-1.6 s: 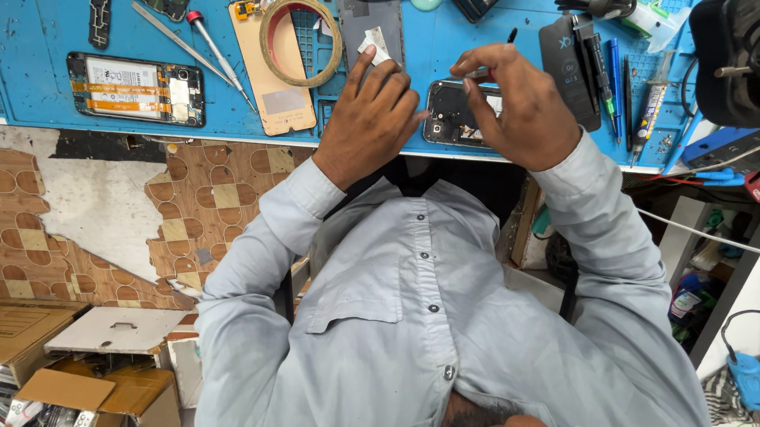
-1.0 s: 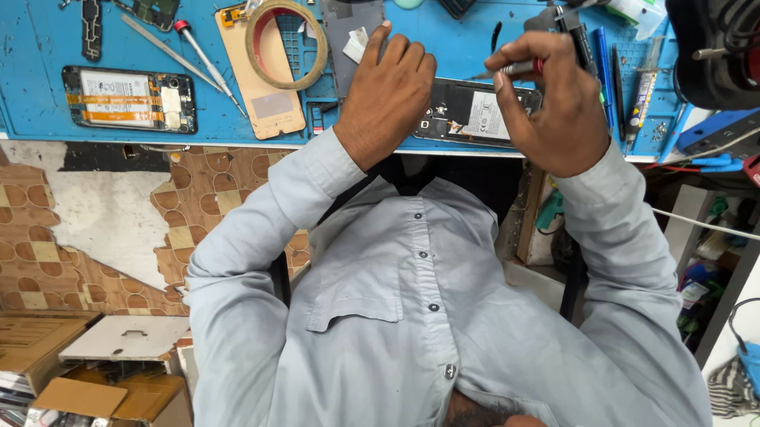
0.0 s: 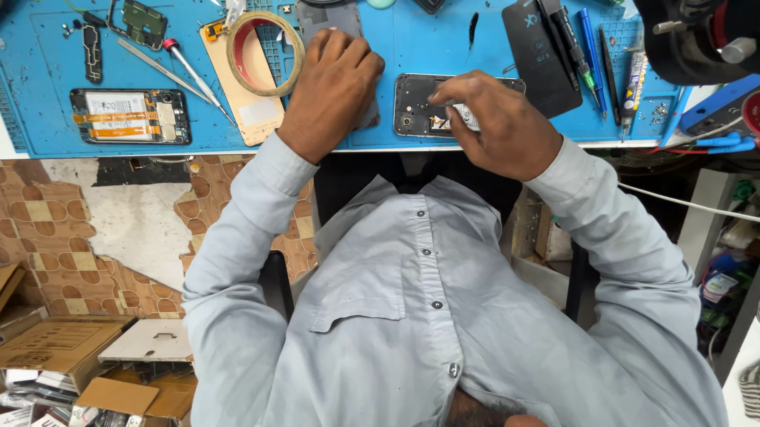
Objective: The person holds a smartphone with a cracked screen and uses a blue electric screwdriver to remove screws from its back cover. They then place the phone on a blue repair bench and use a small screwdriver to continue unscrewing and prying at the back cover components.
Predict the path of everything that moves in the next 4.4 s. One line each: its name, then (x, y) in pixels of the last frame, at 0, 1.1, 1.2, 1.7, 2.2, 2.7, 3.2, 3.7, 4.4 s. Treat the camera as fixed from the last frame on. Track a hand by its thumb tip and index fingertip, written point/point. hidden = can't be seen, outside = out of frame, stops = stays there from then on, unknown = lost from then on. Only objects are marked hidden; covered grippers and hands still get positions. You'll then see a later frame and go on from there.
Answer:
small silver screwdriver with red cap: (449, 101) (447, 97) (452, 97) (449, 98) (458, 94) (458, 96) (463, 91) (491, 81) (499, 80)
left hand: (373, 75)/(372, 65) (367, 120)/(363, 88) (354, 118)/(349, 90) (394, 141)/(391, 128) (407, 127)/(406, 110) (401, 124)/(403, 104) (404, 123)/(403, 104) (421, 99)/(421, 89) (432, 97)/(423, 90)
right hand: (447, 114)/(446, 95) (444, 108)/(446, 96) (447, 100)/(453, 91) (442, 106)/(450, 93) (450, 102)/(454, 80) (446, 103)/(455, 81) (450, 97)/(460, 74) (481, 81)/(497, 53) (483, 80)/(507, 52)

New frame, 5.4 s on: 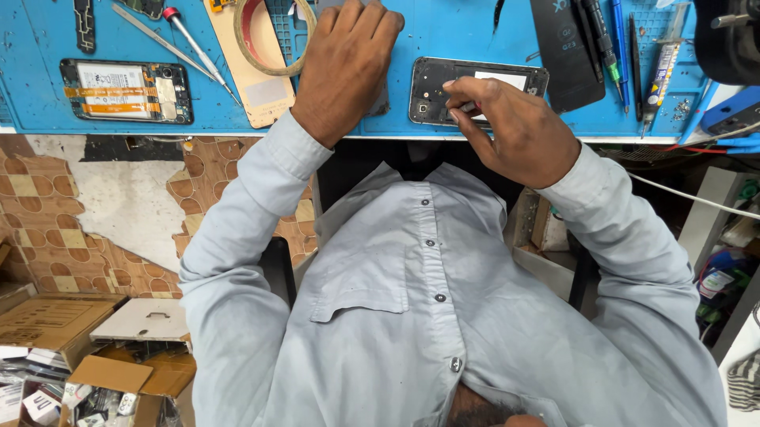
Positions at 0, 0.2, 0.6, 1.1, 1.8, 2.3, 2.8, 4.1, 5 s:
small silver screwdriver with red cap: (463, 107) hidden hidden hidden (453, 111) (455, 115) (457, 120) (445, 118) (458, 82)
left hand: (376, 45)/(389, 26) (384, 65)/(397, 42) (425, 136)/(433, 55) (421, 129)/(432, 53) (416, 128)/(417, 109) (418, 125)/(415, 112) (389, 92)/(382, 82) (379, 81)/(382, 54) (386, 94)/(398, 57)
right hand: (453, 113)/(455, 85) (452, 133)/(447, 116) (457, 147)/(449, 146) (454, 142)/(448, 141) (456, 123)/(461, 111) (457, 131)/(453, 116) (460, 128)/(459, 110) (443, 126)/(460, 113) outside/(483, 3)

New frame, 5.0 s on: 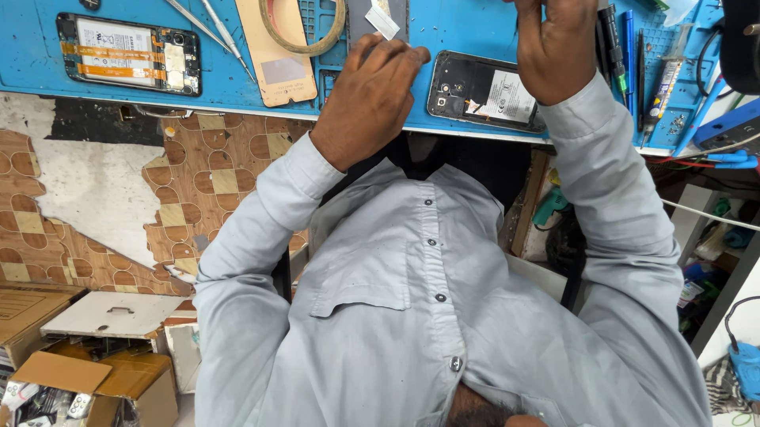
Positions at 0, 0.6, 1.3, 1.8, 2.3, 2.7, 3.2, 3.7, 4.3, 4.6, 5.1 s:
small silver screwdriver with red cap: (478, 79) (495, 47) (479, 55) (468, 60) (470, 58) (470, 62) (472, 60) (470, 61) (462, 62) (473, 57) (475, 60)
left hand: (404, 85)/(423, 48) (416, 99)/(440, 39) (443, 126)/(444, 28) (439, 127)/(436, 24) (439, 126)/(436, 22) (438, 128)/(438, 28) (436, 117)/(439, 34) (433, 128)/(443, 37) (430, 129)/(438, 58) (431, 129)/(437, 61) (430, 93)/(432, 57)
right hand: outside/(511, 3) (466, 51)/(500, 21) (460, 68)/(481, 46) (460, 73)/(474, 48) (464, 64)/(475, 39) (465, 74)/(469, 47) (464, 70)/(480, 41) (465, 73)/(468, 47) (455, 84)/(466, 56) (468, 65)/(480, 45) (465, 69)/(476, 41)

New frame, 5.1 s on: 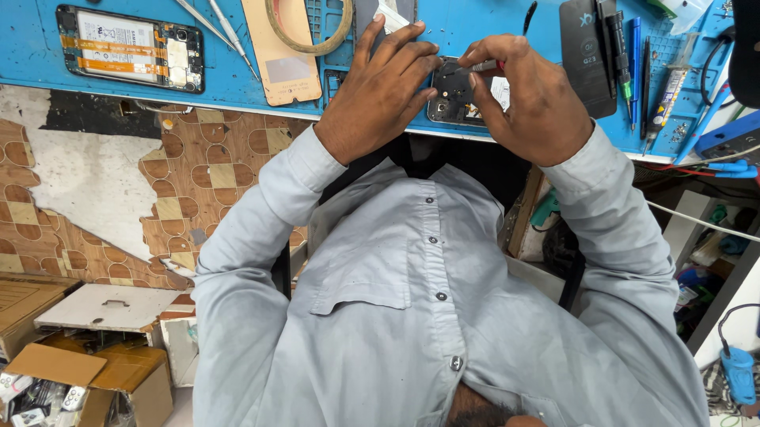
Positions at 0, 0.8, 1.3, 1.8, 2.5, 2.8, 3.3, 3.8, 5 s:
small silver screwdriver with red cap: (481, 66) (503, 46) (497, 51) (479, 66) (467, 62) (506, 56) (506, 49) (507, 46) (512, 42)
left hand: (434, 97)/(437, 60) (448, 73)/(442, 52) (438, 39)/(438, 26) (435, 32)/(434, 23) (432, 32)/(439, 21) (429, 53)/(441, 35) (460, 115)/(454, 73) (462, 131)/(449, 75) (460, 117)/(457, 69)
right hand: (471, 75)/(483, 49) (490, 50)/(512, 23) (489, 57)/(502, 37) (489, 72)/(484, 61) (489, 78)/(479, 69) (491, 59)/(509, 46) (501, 64)/(506, 44) (501, 60)/(506, 38) (501, 51)/(516, 30)

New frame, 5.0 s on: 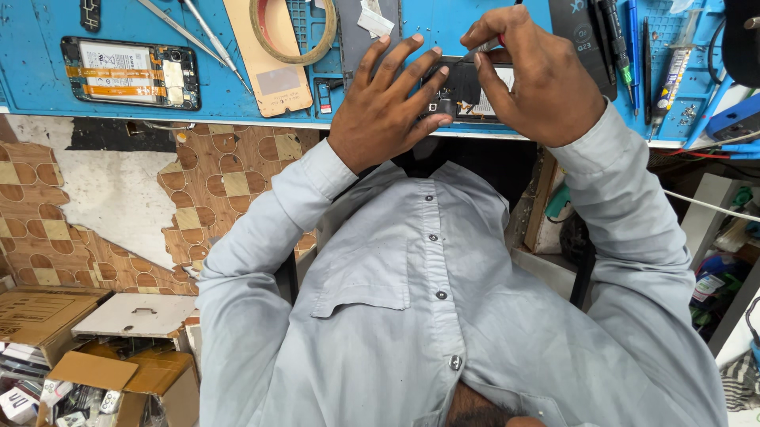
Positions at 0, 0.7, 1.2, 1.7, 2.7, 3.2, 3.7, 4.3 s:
black smartphone with exposed back and white battery label: (488, 90) (488, 90) (490, 92) (492, 91) (465, 98) (451, 99) stops
small silver screwdriver with red cap: (487, 45) (475, 61) (484, 50) (493, 46) (465, 58) (466, 54) (465, 56) hidden
left hand: (446, 121)/(439, 72) (448, 123)/(436, 73) (448, 123)/(437, 73) (449, 123)/(438, 73) (419, 104)/(406, 78) (416, 102)/(402, 83) stops
right hand: (478, 54)/(489, 34) (466, 74)/(470, 55) (474, 54)/(488, 38) (477, 56)/(494, 36) (456, 64)/(470, 50) (459, 58)/(468, 39) (459, 67)/(467, 49) (463, 65)/(471, 52)

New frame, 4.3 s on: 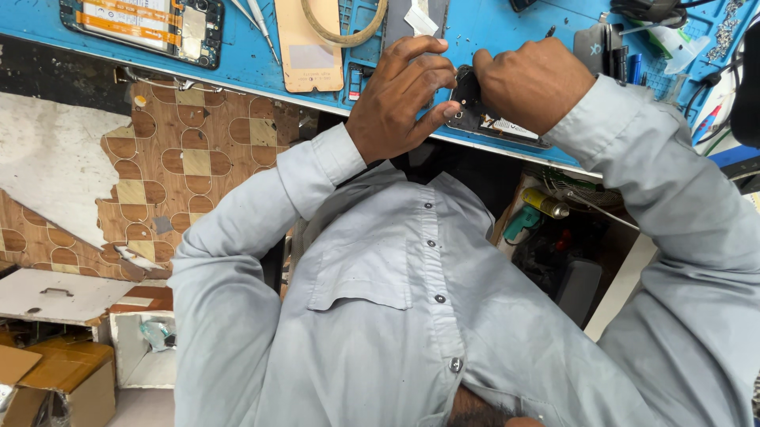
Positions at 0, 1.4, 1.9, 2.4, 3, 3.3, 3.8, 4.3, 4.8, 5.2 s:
black smartphone with exposed back and white battery label: (506, 108) (525, 103) stops
small silver screwdriver with red cap: hidden (542, 67) (537, 70) (533, 69) (553, 65) (547, 63) (514, 73) (508, 71) (505, 70) (502, 70)
left hand: (460, 109)/(449, 86) (479, 145)/(475, 80) (479, 147)/(475, 80) (477, 148)/(473, 81) (467, 117)/(464, 73) (455, 84)/(453, 73) (439, 72)/(457, 47) (433, 79)/(454, 64) (435, 83)/(457, 60) (436, 86)/(452, 80)
right hand: (494, 82)/(504, 72) (521, 68)/(560, 45) (516, 75)/(544, 51) (519, 85)/(539, 61) (536, 74)/(562, 50) (526, 70)/(557, 44) (497, 76)/(521, 57) (480, 82)/(514, 56) (485, 78)/(514, 59) (485, 89)/(510, 59)

